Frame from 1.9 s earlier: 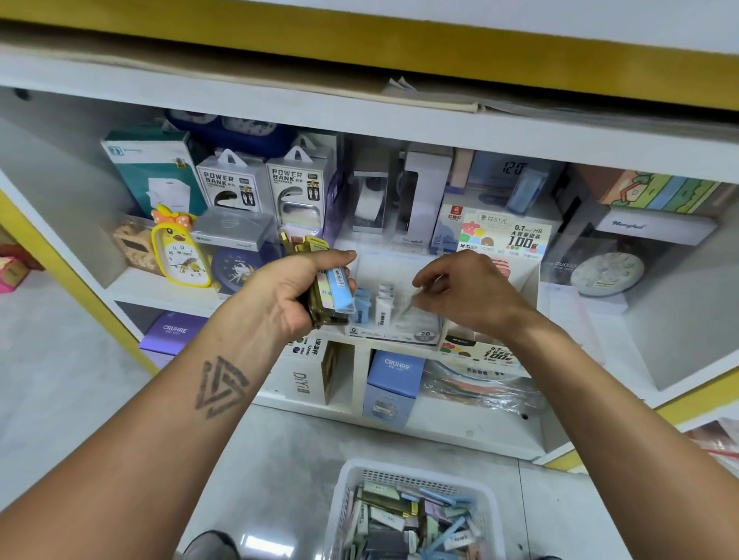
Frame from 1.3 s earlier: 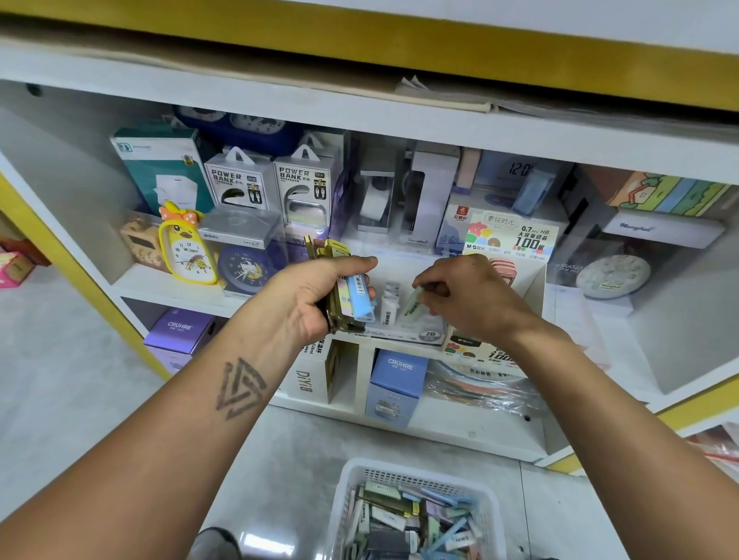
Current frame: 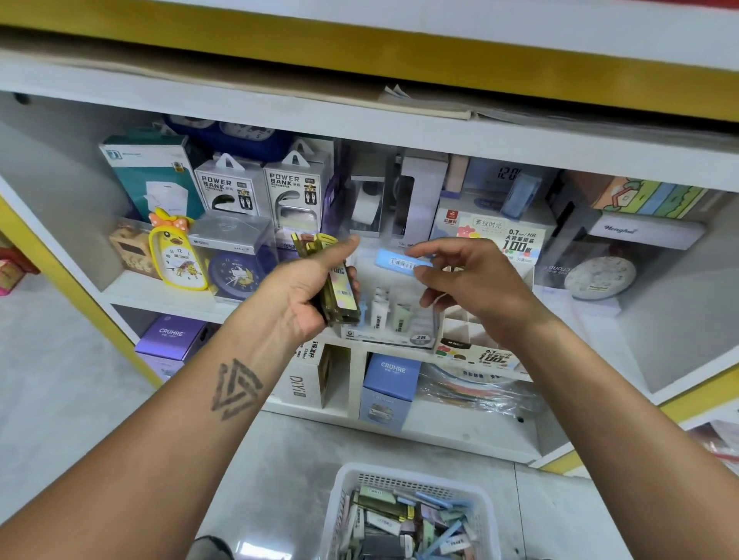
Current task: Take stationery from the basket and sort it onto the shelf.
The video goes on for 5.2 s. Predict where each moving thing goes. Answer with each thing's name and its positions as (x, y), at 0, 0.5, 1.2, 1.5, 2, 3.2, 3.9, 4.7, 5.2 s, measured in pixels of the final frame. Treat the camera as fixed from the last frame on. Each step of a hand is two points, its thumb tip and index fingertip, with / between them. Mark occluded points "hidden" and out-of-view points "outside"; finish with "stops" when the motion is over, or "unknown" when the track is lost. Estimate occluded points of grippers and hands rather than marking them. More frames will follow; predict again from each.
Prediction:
light blue eraser: (401, 262) (400, 271) (358, 291) stops
bunch of pencil lead cases: (330, 283) (324, 280) (307, 289) (307, 290) (364, 299) (404, 303) (408, 305) (401, 304) (408, 307)
yellow-capped pencil lead case: (342, 289) (336, 280) (325, 289) (325, 289) (393, 300) (441, 307) (471, 276) (464, 282) (464, 282)
yellow-capped pencil lead case: hidden hidden hidden hidden (371, 304) (418, 305) (425, 314) (484, 304) (474, 276)
pink-capped pencil lead case: hidden hidden hidden hidden (357, 287) (404, 286) (405, 295) (411, 304) (418, 308)
yellow-capped pencil lead case: hidden hidden hidden hidden (342, 290) (387, 294) (389, 296) (388, 301) (394, 303)
left hand: (363, 245)/(351, 255) (340, 253)/(340, 253) (326, 259)/(330, 265) (326, 258)/(331, 263) (397, 268)/(408, 277) (433, 300)/(441, 292) (423, 304)/(439, 303) (418, 296)/(435, 305) (427, 301)/(444, 311)
right hand: (418, 274)/(411, 259) (414, 269)/(414, 249) (365, 281)/(362, 273) (373, 288)/(350, 280) (396, 276)/(395, 263) (459, 275)/(458, 266) (488, 253)/(478, 246) (501, 260)/(506, 255) (489, 254)/(478, 247)

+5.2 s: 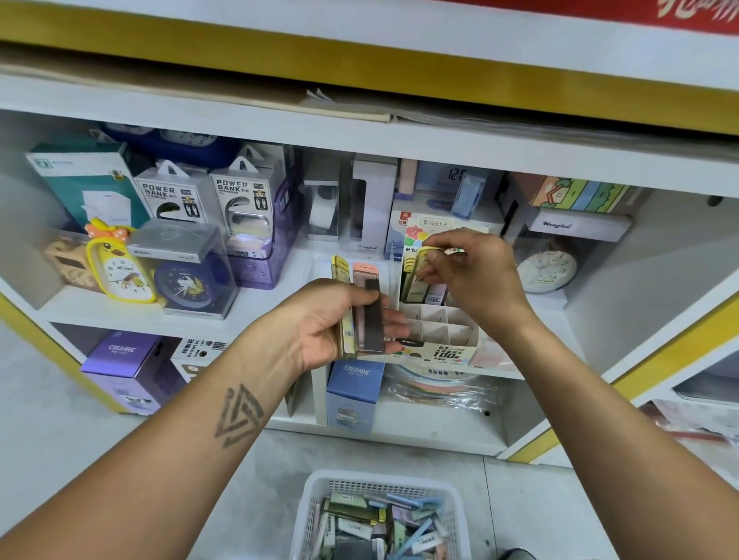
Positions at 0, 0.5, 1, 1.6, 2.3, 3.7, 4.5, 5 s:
pink-capped pencil lead case: (368, 308) (380, 315) (382, 315) (395, 319) (458, 274) hidden hidden (439, 314)
yellow-capped pencil lead case: (344, 305) (353, 312) (355, 312) (363, 316) (375, 345) (433, 280) (413, 301) (413, 311)
left hand: (377, 302)/(393, 310) (393, 311)/(409, 322) (394, 312)/(407, 321) (413, 312)/(421, 319) (418, 288)/(411, 330) (395, 330)/(405, 325) (385, 360)/(391, 359) (332, 543)/(334, 531)
right hand: (436, 252)/(426, 246) (427, 250)/(423, 242) (426, 258)/(421, 251) (408, 281)/(402, 269) (476, 259)/(469, 262) (444, 267)/(438, 254) (441, 288)/(415, 269) outside/(389, 556)

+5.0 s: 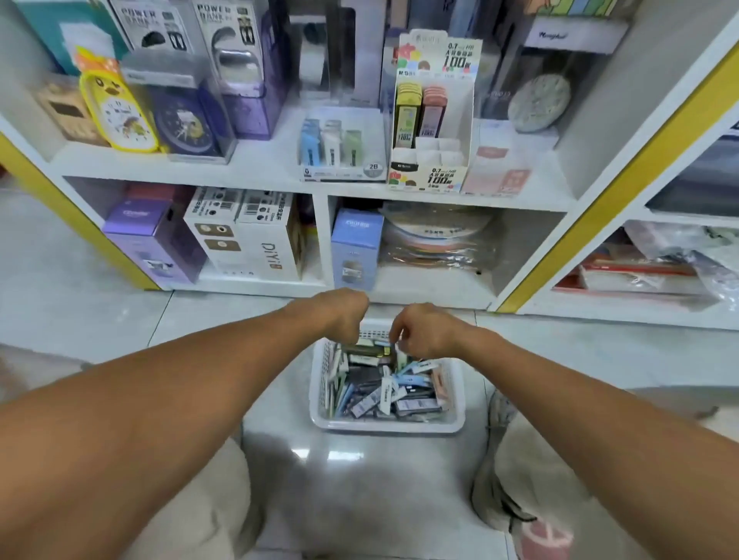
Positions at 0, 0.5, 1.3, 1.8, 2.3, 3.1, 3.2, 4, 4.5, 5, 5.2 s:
bunch of mixed stationery: hidden hidden (371, 389) (377, 386) (369, 394) (383, 354) (382, 343) (366, 142) (306, 102) (278, 101) (272, 111)
white eraser: hidden hidden hidden hidden hidden (400, 368) (410, 360) (443, 98) (372, 52) (335, 70) (329, 91)
white-capped pencil lead case: hidden hidden hidden hidden hidden (409, 338) (407, 329) (398, 104) (328, 69) (299, 74) (295, 85)
purple mechanical pencil: hidden hidden hidden hidden hidden hidden hidden (381, 170) (327, 130) (299, 126) (294, 134)
left hand: (346, 336)/(347, 330) (368, 406)/(369, 384) (383, 405)/(374, 369) (369, 401)/(376, 381) (374, 407)/(374, 383) (393, 370)/(395, 356) (395, 358)/(393, 346) (391, 140)/(392, 136) (332, 102)/(333, 92) (304, 96)/(303, 91) (298, 105)/(299, 107)
right hand: (409, 345)/(394, 347) (432, 406)/(433, 393) (415, 406)/(415, 365) (418, 403)/(414, 365) (423, 400)/(416, 367) (404, 361)/(400, 359) (415, 350)/(407, 348) (450, 144)/(445, 114) (400, 70)/(394, 57) (355, 75)/(350, 68) (347, 91)/(341, 89)

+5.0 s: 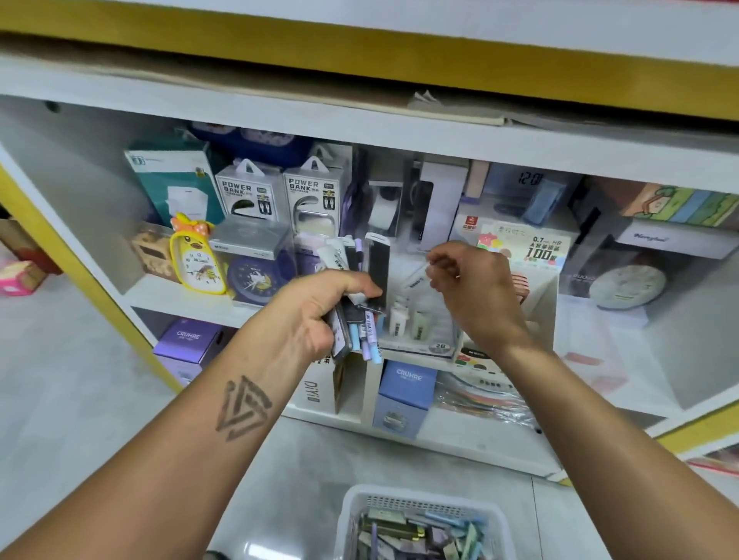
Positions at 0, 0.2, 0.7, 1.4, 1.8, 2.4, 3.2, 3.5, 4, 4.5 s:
bunch of mixed stationery: (352, 298) (345, 305) (359, 304) (420, 315) (450, 330) (462, 336) (444, 328) (458, 332) (526, 360) (538, 335)
white eraser: (416, 278) (405, 293) (403, 307) hidden hidden hidden hidden hidden hidden hidden
white-capped pencil lead case: (376, 271) (371, 279) (389, 278) (522, 287) (566, 301) (543, 302) stops
purple mechanical pencil: (369, 323) (363, 331) (376, 332) (452, 315) (483, 330) (498, 340) (493, 325) (607, 294) (654, 297) (604, 293)
blue mechanical pencil: hidden hidden hidden (446, 356) (474, 365) (488, 373) (475, 344) (491, 352) (571, 383) (580, 361)
blue mechanical pencil: hidden hidden hidden (420, 358) (446, 372) (457, 381) (445, 372) (456, 379) (522, 409) (534, 380)
left hand: (380, 299)/(378, 286) (373, 308)/(371, 297) (386, 311)/(386, 296) (449, 325)/(454, 318) (475, 338)/(482, 331) (494, 351)/(494, 340) (473, 338)/(478, 327) (495, 349)/(491, 335) (562, 372)/(565, 365) (570, 346)/(574, 340)
right hand: (432, 267)/(427, 260) (420, 278)/(415, 276) (417, 262)/(402, 254) (533, 256)/(535, 249) (571, 269)/(574, 279) (556, 282)/(555, 274) (501, 289)/(494, 278) (600, 243)/(604, 228) (658, 270)/(660, 267) (609, 274)/(606, 273)

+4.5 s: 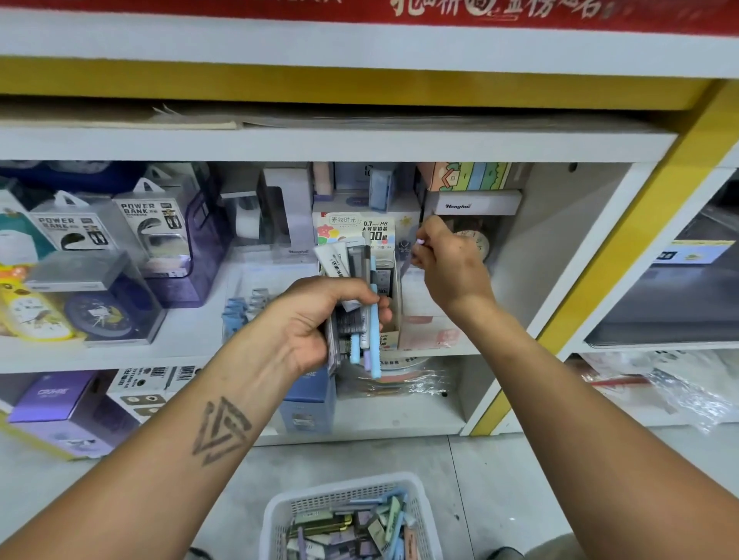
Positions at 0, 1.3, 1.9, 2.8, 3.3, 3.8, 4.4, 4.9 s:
bunch of mixed stationery: (351, 306) (370, 301) (366, 291) (352, 282) (347, 282) (369, 290) (361, 293) (361, 292)
purple mechanical pencil: (410, 259) (402, 244) stops
blue mechanical pencil: (374, 320) (393, 305) (422, 292) (413, 256) (411, 244) stops
grey mechanical pencil: hidden (387, 295) (398, 283) (381, 271) (373, 276) (398, 285) (435, 253) (419, 256)
purple mechanical pencil: hidden hidden (380, 321) (371, 311) (364, 313) (385, 321) (377, 313) (378, 308)
blue mechanical pencil: (354, 346) (372, 339) (371, 329) (362, 318) (356, 319) (376, 330) (370, 328) (370, 330)
left hand: (378, 309)/(383, 303) (394, 306)/(401, 298) (394, 299)/(396, 286) (375, 284)/(376, 277) (371, 283)/(371, 276) (397, 297)/(399, 283) (384, 297)/(387, 288) (386, 299)/(391, 290)
right hand: (423, 242)/(421, 242) (407, 313)/(415, 329) (422, 247)/(424, 248) (429, 240)/(424, 244) (388, 308)/(415, 319) (416, 238)/(416, 238) (448, 236)/(449, 231) (428, 242)/(427, 237)

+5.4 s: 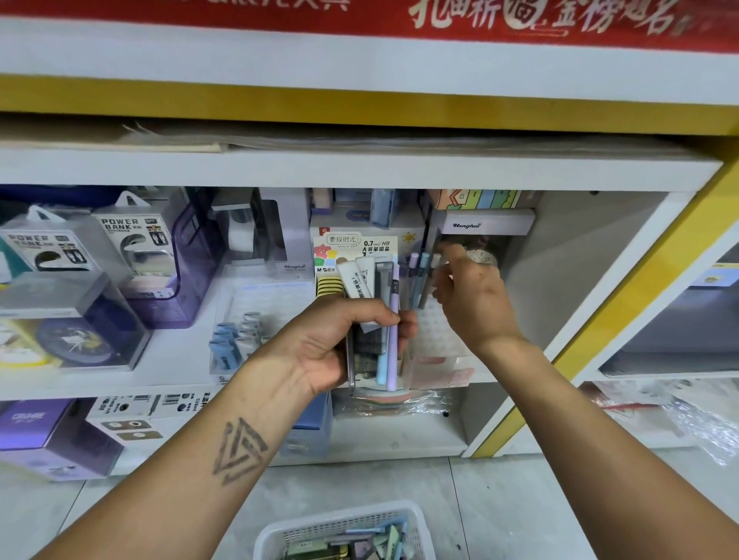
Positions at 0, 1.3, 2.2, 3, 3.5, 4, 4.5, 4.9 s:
bunch of mixed stationery: (367, 321) (359, 324) (368, 322) (365, 322) (368, 324) (355, 329) (321, 329) (247, 303)
purple mechanical pencil: (394, 327) (423, 284) hidden (409, 284) (409, 284) hidden hidden hidden
blue mechanical pencil: (382, 358) (379, 343) (404, 322) (427, 279) (415, 290) hidden hidden hidden
white eraser: hidden hidden (374, 277) (367, 280) (377, 283) (375, 282) (362, 288) (337, 291)
left hand: (393, 327)/(404, 313) (383, 336)/(388, 319) (396, 332)/(416, 315) (387, 333)/(395, 315) (392, 339)/(404, 320) (382, 338)/(399, 320) (349, 333)/(360, 324) (270, 295)/(280, 291)
right hand: (449, 268)/(443, 264) (425, 271)/(428, 266) (413, 292)/(411, 286) (441, 261)/(440, 258) (426, 271)/(427, 273) (385, 280)/(379, 277) (358, 293)/(361, 271) (342, 294)/(353, 293)

